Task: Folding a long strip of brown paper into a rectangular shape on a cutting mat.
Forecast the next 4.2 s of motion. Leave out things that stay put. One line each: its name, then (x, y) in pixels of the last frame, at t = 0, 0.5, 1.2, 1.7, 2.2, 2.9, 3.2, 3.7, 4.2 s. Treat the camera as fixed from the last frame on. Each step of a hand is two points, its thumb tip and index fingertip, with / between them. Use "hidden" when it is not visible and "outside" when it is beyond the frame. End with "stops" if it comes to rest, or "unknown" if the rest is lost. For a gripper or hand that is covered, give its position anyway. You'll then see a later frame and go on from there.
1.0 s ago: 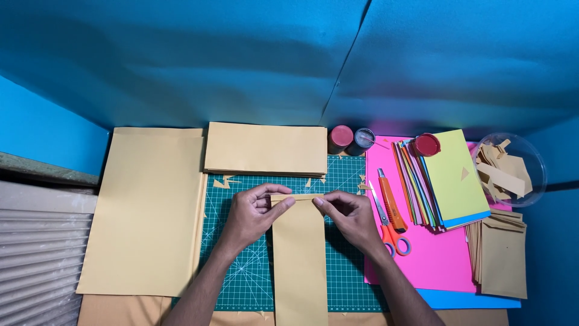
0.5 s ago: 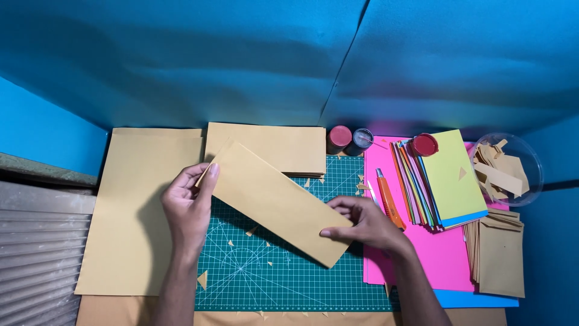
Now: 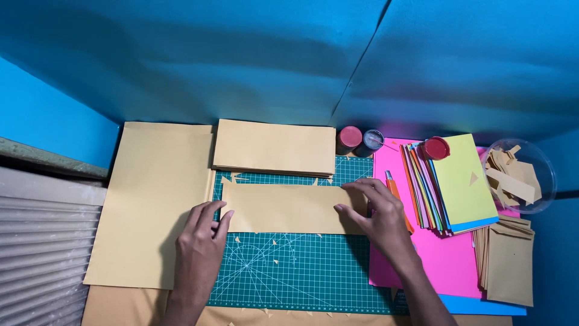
left hand: (229, 218)/(224, 203) (233, 221)/(223, 195) (216, 232)/(222, 198) (214, 231)/(221, 198) (216, 229)/(221, 197) (223, 226)/(223, 197) stops
right hand: (339, 209)/(345, 186) (329, 213)/(334, 192) (327, 215)/(331, 193) (327, 216)/(331, 195) (328, 215)/(332, 193) (257, 234)/(257, 198) (258, 229)/(258, 195) (258, 229)/(258, 195) (265, 228)/(264, 194)

